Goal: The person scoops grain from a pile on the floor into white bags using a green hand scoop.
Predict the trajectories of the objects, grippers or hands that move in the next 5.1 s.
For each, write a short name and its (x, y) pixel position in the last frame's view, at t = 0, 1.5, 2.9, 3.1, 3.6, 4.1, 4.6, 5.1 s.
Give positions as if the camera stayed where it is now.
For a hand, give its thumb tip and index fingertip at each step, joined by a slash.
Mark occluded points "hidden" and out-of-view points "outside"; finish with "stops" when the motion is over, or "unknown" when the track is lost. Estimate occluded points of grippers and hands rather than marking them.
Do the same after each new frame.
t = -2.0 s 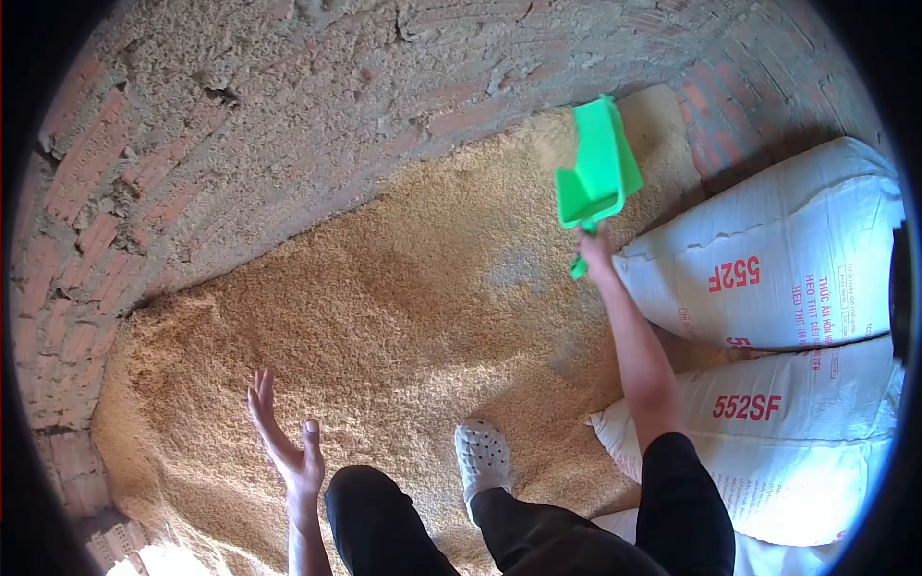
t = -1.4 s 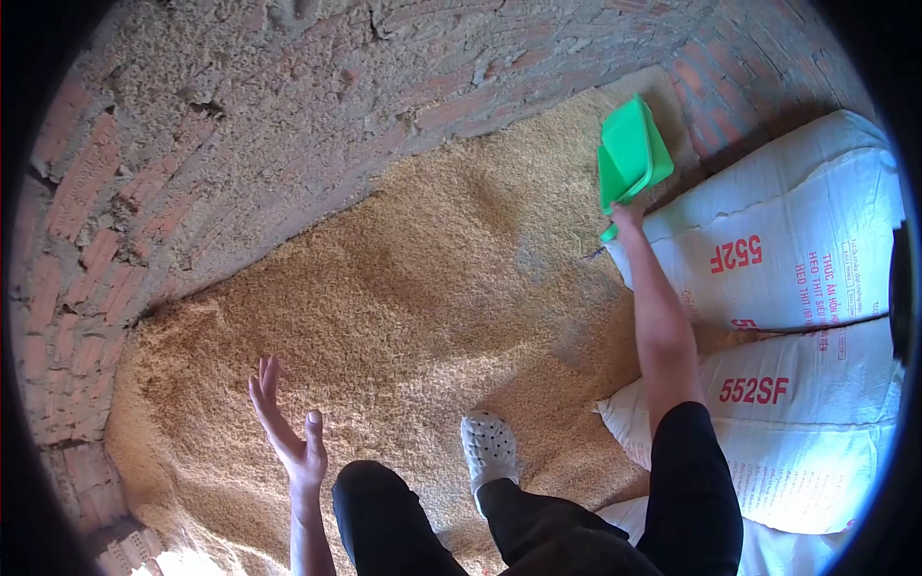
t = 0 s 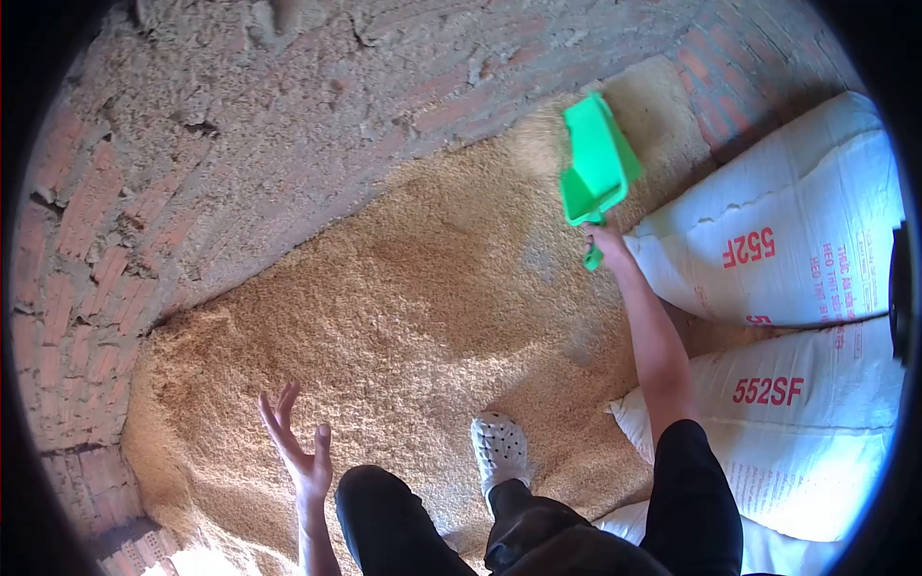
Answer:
green plastic hand scoop: (596, 166) (566, 175) (366, 337) (294, 376) (453, 367) (435, 417) (235, 463) (528, 461)
left hand: (325, 426)/(262, 392) (263, 486)/(198, 492) unknown
right hand: (583, 226)/(590, 213) (568, 228)/(576, 216) (366, 416)/(377, 385) (328, 457)/(332, 438) (469, 438)/(483, 413) (418, 470)/(422, 465) (327, 518)/(331, 502) (590, 487)/(589, 473)

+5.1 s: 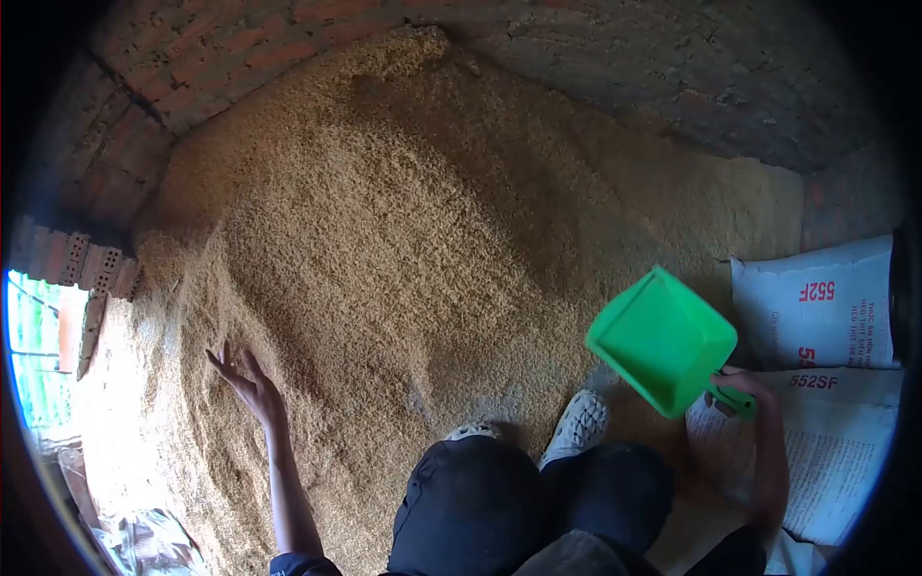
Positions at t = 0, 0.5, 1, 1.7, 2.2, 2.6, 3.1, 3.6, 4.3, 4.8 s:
green plastic hand scoop: (664, 343) (495, 267) (505, 277) (502, 274) (499, 279) (508, 279) (610, 284) hidden hidden hidden
left hand: (244, 351)/(204, 351) (263, 301)/(229, 286) (366, 140)/(342, 135) (255, 338)/(230, 347) (312, 256)/(290, 272) (451, 222)/(431, 210) (518, 160)/(518, 150) unknown
right hand: (715, 375)/(706, 373) (504, 277)/(506, 285) (527, 284)/(523, 296) (527, 284)/(523, 301) (522, 285)/(521, 302) (521, 297)/(524, 307) (629, 327)/(621, 332) unknown

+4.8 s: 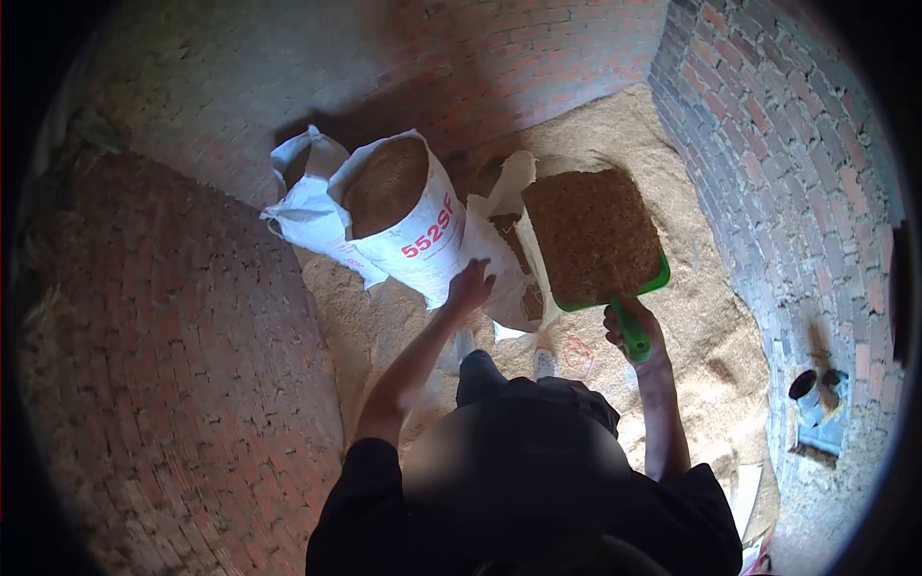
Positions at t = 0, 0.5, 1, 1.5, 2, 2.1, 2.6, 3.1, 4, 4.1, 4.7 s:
green plastic hand scoop: (596, 245) (579, 258) (529, 252) (538, 262) (575, 312) (578, 314) (565, 261) (551, 241) (602, 298) (621, 359) (462, 458)
white woven sack, partly filled: (507, 259) (522, 261) (503, 252) (516, 255) (533, 265) (540, 263) (529, 245) (534, 252) (508, 228) (447, 393) (447, 393)
left hand: (491, 276)/(486, 258) (486, 251)/(492, 251) (440, 242)/(437, 242) (490, 226)/(483, 221) (549, 220)/(542, 223) (570, 201)/(567, 214) (505, 263)/(511, 236) (462, 298)/(464, 290) (497, 297)/(509, 290) (527, 320)/(540, 308) (542, 446)/(557, 457)
right hand: (625, 296)/(618, 302) (586, 322)/(575, 323) (540, 312)/(531, 311) (536, 331)/(525, 323) (549, 380)/(542, 371) (548, 381)/(541, 373) (552, 333)/(546, 329) (528, 291)/(554, 279) (534, 342)/(561, 342) (557, 378)/(570, 378) (446, 443)/(443, 441)

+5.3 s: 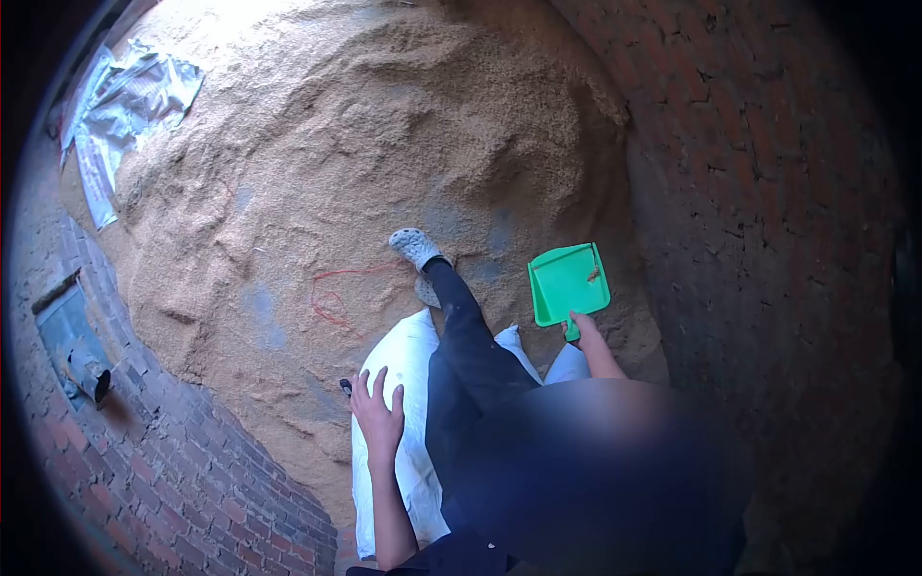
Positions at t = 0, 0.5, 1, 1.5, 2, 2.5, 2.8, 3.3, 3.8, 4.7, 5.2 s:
green plastic hand scoop: (569, 285) (604, 288) (609, 263) (593, 215) (575, 185) (551, 155) (551, 155) (556, 154) (585, 142) (640, 109) (319, 444)
left hand: (399, 390)/(382, 370) (469, 354)/(457, 334) (490, 179)/(472, 166) (537, 52)/(513, 44) (556, 91)/(529, 84) (577, 82)/(563, 59) (592, 89)/(594, 66) (566, 137)/(575, 124) (579, 109)/(573, 75) (348, 439)/(323, 449) (436, 558)/(428, 564)
right hand: (570, 311)/(567, 312) (590, 302)/(587, 304) (588, 263)/(589, 270) (562, 205)/(563, 211) (547, 180)/(550, 185) (534, 161)/(536, 165) (534, 163)/(536, 165) (538, 162)/(539, 164) (569, 164)/(569, 161) (656, 191)/(660, 190) (455, 431)/(450, 431)

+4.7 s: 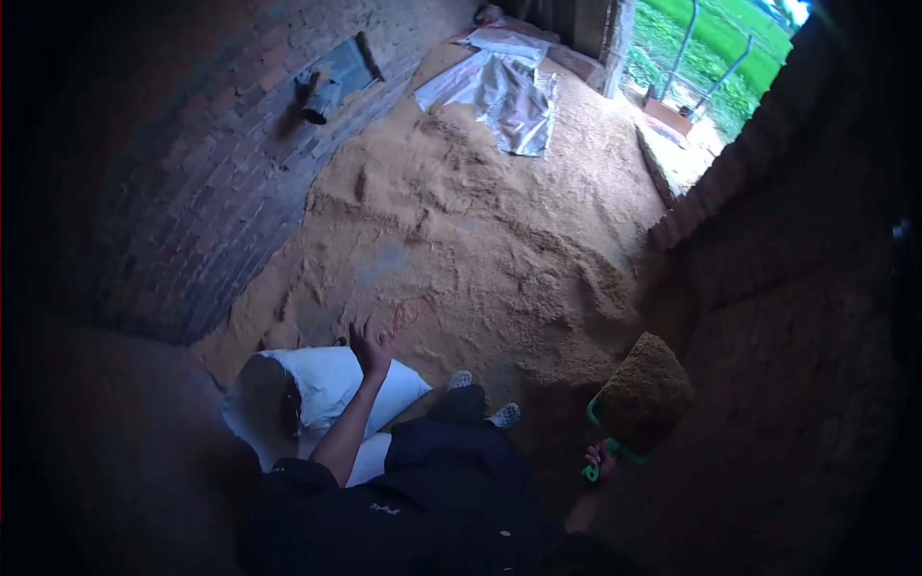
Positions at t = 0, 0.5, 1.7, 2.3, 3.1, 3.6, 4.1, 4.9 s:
green plastic hand scoop: (638, 403) (433, 307) (259, 414) (333, 325) (527, 445) (500, 406) (506, 399) (567, 389)
white woven sack, partly filled: (320, 396) (320, 396) (324, 393) (306, 401) (416, 394) stops
left hand: (382, 334)/(370, 318) (286, 415)/(274, 411) (316, 448)/(316, 437) (302, 408)/(286, 397) (549, 353)/(549, 336) (618, 370)/(622, 358) (622, 384)/(629, 374) (617, 357)/(625, 339)
right hand: (605, 443)/(607, 444) (461, 371)/(460, 369) (298, 398)/(263, 392) (364, 377)/(376, 360) (513, 455)/(507, 454) (486, 410)/(480, 410) (491, 405)/(485, 404) (560, 390)/(555, 390)

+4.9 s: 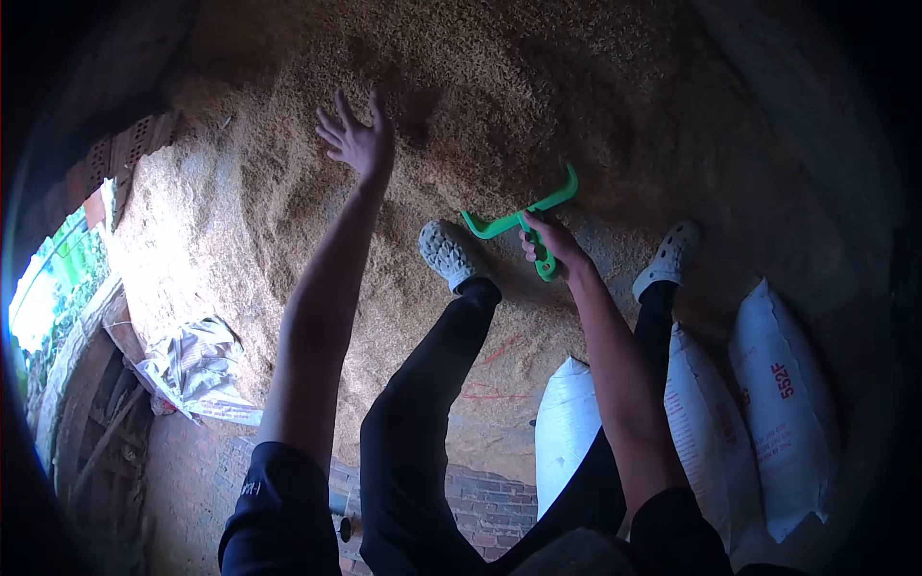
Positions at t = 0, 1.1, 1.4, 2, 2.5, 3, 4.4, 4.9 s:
green plastic hand scoop: (519, 187) (506, 262) (505, 525) outside outside outside (751, 310) (724, 235)
white woven sack, partly filled: (566, 429) (566, 429) (566, 429) (587, 484) (585, 481) (596, 479) (570, 484) (570, 484)
left hand: (383, 94)/(332, 92) (280, 516)/(222, 488) outside outside outside outside outside (544, 479)/(496, 489)
right hand: (525, 212)/(527, 224) (606, 395)/(608, 381) (716, 506)/(715, 492) outside outside outside (766, 341)/(763, 344) (756, 259)/(757, 270)

